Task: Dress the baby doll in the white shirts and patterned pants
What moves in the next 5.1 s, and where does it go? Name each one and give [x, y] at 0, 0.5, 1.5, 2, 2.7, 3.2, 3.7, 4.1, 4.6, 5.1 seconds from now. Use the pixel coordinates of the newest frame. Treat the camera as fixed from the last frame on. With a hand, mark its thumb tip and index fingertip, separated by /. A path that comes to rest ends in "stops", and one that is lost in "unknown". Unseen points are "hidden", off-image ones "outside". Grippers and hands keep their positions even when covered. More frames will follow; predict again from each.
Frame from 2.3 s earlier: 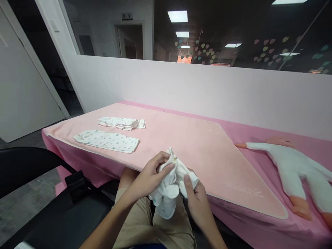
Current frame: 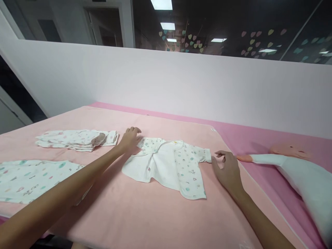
white patterned baby shirt: [170, 166] [170, 169] [176, 167] [180, 174] [174, 165] [172, 168] [179, 166] [179, 166] [172, 167] [172, 171]
left hand: [144, 136]/[142, 133] [185, 152]/[180, 149] [194, 142]/[189, 144] [196, 154]/[195, 146] [136, 175]/[139, 171] [136, 156]/[131, 159] [162, 182]/[161, 179] [158, 179]/[160, 180] [126, 156]/[123, 160] [142, 159]/[145, 152]
right hand: [213, 158]/[215, 155] [187, 194]/[193, 193] [219, 172]/[230, 186] [208, 196]/[200, 178] [188, 178]/[189, 184] [152, 146]/[157, 150] [168, 145]/[176, 152] [167, 143]/[170, 145] [154, 134]/[157, 134] [167, 153]/[166, 140]

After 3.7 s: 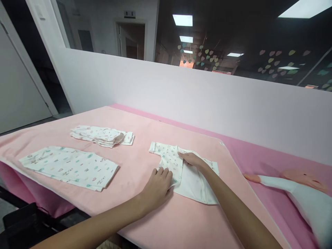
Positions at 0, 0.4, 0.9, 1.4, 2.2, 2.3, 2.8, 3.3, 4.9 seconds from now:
white patterned baby shirt: [184, 174] [184, 174] [177, 174] [177, 178] [177, 178] [177, 178] [177, 178] [178, 179] [177, 181]
left hand: [171, 185]/[171, 183] [167, 182]/[169, 183] [142, 157]/[140, 160] [156, 162]/[158, 156] [189, 154]/[191, 148] [197, 156]/[198, 153] stops
right hand: [178, 153]/[185, 160] [177, 151]/[179, 152] [166, 140]/[168, 140] [177, 160]/[177, 148] [221, 172]/[222, 172] [220, 176]/[225, 183] [215, 181]/[213, 172] [208, 196]/[200, 189] [213, 164]/[216, 161]

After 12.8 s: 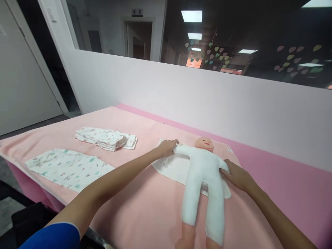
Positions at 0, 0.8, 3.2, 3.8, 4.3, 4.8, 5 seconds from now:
white patterned baby shirt: [177, 168] [177, 172] hidden [160, 155] [157, 151] [192, 177] [190, 177]
baby doll with white cloth body: [204, 169] [202, 165] [190, 159] [182, 158] [178, 158] [178, 158] [176, 165]
left hand: [174, 152]/[178, 144] [175, 150]/[172, 151] unknown
right hand: [220, 166]/[223, 168] [179, 149]/[177, 140] [207, 161]/[204, 152] [197, 158]/[196, 153] unknown

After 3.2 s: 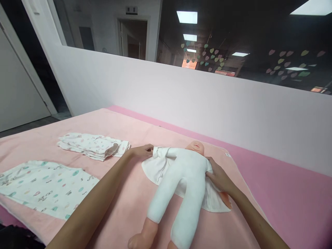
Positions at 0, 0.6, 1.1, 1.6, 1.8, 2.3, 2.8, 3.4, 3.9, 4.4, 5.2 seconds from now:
white patterned baby shirt: hidden [155, 162] [153, 158] [190, 185] [189, 185] [185, 178] [185, 178] [189, 178] [191, 175] [191, 170] [204, 170]
baby doll with white cloth body: [188, 169] [179, 168] [174, 167] [174, 167] [173, 175] [168, 168] [166, 166] [171, 169] [172, 167] [172, 164] [186, 166]
right hand: [205, 170]/[202, 160] [195, 166]/[194, 160] unknown

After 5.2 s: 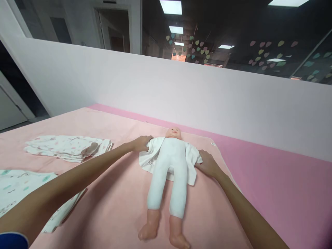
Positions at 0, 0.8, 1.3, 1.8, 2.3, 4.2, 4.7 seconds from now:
white patterned baby shirt: [189, 160] [189, 162] [189, 161] [192, 167] stops
left hand: [148, 149]/[153, 141] [149, 148]/[151, 142] [145, 156]/[140, 158] [136, 154]/[136, 157] [140, 143]/[139, 139] [142, 143]/[146, 139] [140, 142]/[143, 139]
right hand: [194, 160]/[197, 160] [196, 158]/[196, 157] [189, 171]/[195, 175] [207, 175]/[202, 170] [208, 162]/[213, 156] [205, 159]/[202, 156] [202, 163]/[197, 157]

